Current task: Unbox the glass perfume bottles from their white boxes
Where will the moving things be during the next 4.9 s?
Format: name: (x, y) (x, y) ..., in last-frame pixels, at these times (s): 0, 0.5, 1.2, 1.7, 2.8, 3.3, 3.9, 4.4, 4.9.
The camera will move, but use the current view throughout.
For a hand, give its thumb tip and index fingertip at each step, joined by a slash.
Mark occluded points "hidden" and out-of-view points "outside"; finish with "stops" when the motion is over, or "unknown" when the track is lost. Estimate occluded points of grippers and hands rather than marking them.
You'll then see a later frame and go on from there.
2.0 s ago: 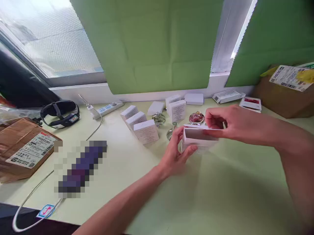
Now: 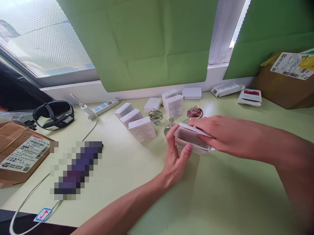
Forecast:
white perfume box with green floral picture: (193, 139) (190, 138) (190, 137) (187, 135) (189, 138) (188, 137) (202, 144) (202, 139) (199, 136)
left hand: (189, 146)/(178, 127) (186, 138)/(185, 131) (190, 142)/(185, 130) (188, 142)/(179, 126) (183, 139)/(180, 128) (177, 133)/(186, 130) (194, 144)/(189, 133) (202, 151)/(196, 136) (193, 138)/(186, 125)

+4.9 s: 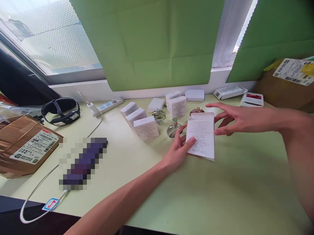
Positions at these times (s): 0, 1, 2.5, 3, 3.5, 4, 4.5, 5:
white perfume box with green floral picture: (201, 136) (209, 131) (217, 141) (224, 128) (204, 141) (202, 142) (210, 156) (219, 159)
left hand: (195, 137)/(188, 126) (192, 136)/(193, 125) (203, 152)/(207, 138) (201, 149)/(198, 127) (198, 148)/(196, 127) (190, 144)/(194, 130) (193, 146)/(200, 144) (192, 144)/(198, 140)
right hand: (211, 125)/(201, 113) (217, 129)/(215, 124) (220, 132)/(216, 130) (224, 131)/(226, 117) (214, 143)/(205, 130) (208, 158)/(199, 131) (220, 165)/(205, 140) (217, 146)/(210, 132)

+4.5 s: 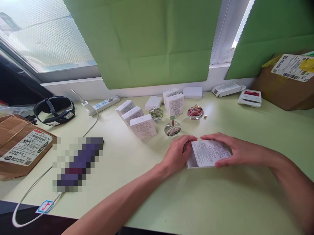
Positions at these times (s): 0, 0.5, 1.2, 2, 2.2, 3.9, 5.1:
white perfume box with green floral picture: (208, 154) (217, 157) (213, 157) (209, 153) (207, 154) (187, 130) (186, 131)
clear round perfume bottle with silver cap: (172, 127) (172, 127) (172, 127) (172, 127) (172, 127) hidden (185, 124)
left hand: (191, 144)/(198, 142) (190, 142)/(195, 138) (204, 156)/(201, 142) (175, 132)/(167, 117) (173, 129)/(167, 118) (184, 130)/(177, 118) (184, 131)/(184, 124)
right hand: (217, 163)/(202, 138) (214, 144)/(208, 130) (210, 135)/(205, 130) (210, 137)/(207, 129) (209, 143)/(205, 129) unknown

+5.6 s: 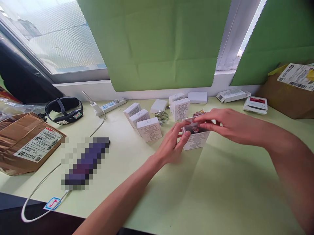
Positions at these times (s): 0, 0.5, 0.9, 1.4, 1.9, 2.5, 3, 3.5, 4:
left hand: (188, 133)/(191, 124) (187, 131)/(188, 122) (187, 132)/(190, 133) (190, 134)/(187, 132) (190, 134)/(195, 129) (191, 140)/(196, 135) (190, 141)/(197, 133) (194, 145)/(187, 122) (192, 141)/(188, 137)
right hand: (201, 123)/(194, 126) (203, 130)/(195, 128) (204, 132)/(193, 127) (204, 126)/(192, 125) (202, 130)/(191, 124) (204, 129)/(191, 125) (201, 129)/(189, 127) (205, 128)/(194, 128) (200, 133)/(192, 126)

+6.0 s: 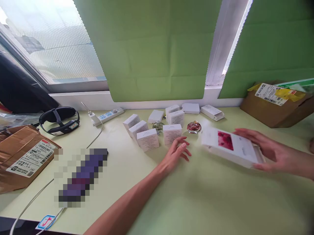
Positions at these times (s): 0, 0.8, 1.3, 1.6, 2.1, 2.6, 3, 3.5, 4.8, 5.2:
white perfume box with red rose picture: hidden (197, 151) (196, 151) (195, 151) (196, 156) (195, 156) (202, 158) (232, 133) stops
pink round perfume bottle: (194, 127) (194, 127) (194, 127) (194, 127) (194, 127) (194, 127) (194, 127) (194, 127) (192, 140) (194, 152)
small gold spray cap: hidden (203, 132) (203, 132) (203, 132) (203, 132) (203, 132) (203, 132) (203, 132) hidden (214, 146)
left hand: (186, 144)/(188, 140) (187, 144)/(183, 139) (187, 144)/(183, 139) (186, 144)/(183, 139) (187, 146)/(184, 141) (187, 146)/(183, 141) (191, 148)/(188, 142) (192, 150)/(191, 145) (192, 152)/(188, 142) (194, 154)/(192, 149)

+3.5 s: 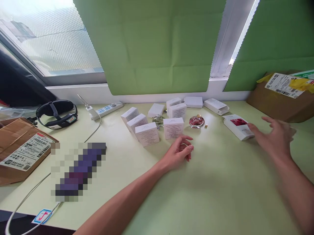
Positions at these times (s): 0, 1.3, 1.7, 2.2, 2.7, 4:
pink round perfume bottle: (197, 121) (194, 135) (196, 148) (195, 151) (193, 153) (195, 151)
small gold spray cap: (206, 127) hidden (220, 142) (211, 137) (196, 147) (211, 141)
left hand: (194, 146)/(193, 141) (194, 148)/(190, 138) (196, 150)/(194, 145) (197, 151)/(194, 141) (199, 153)/(200, 147) (197, 153)/(196, 143)

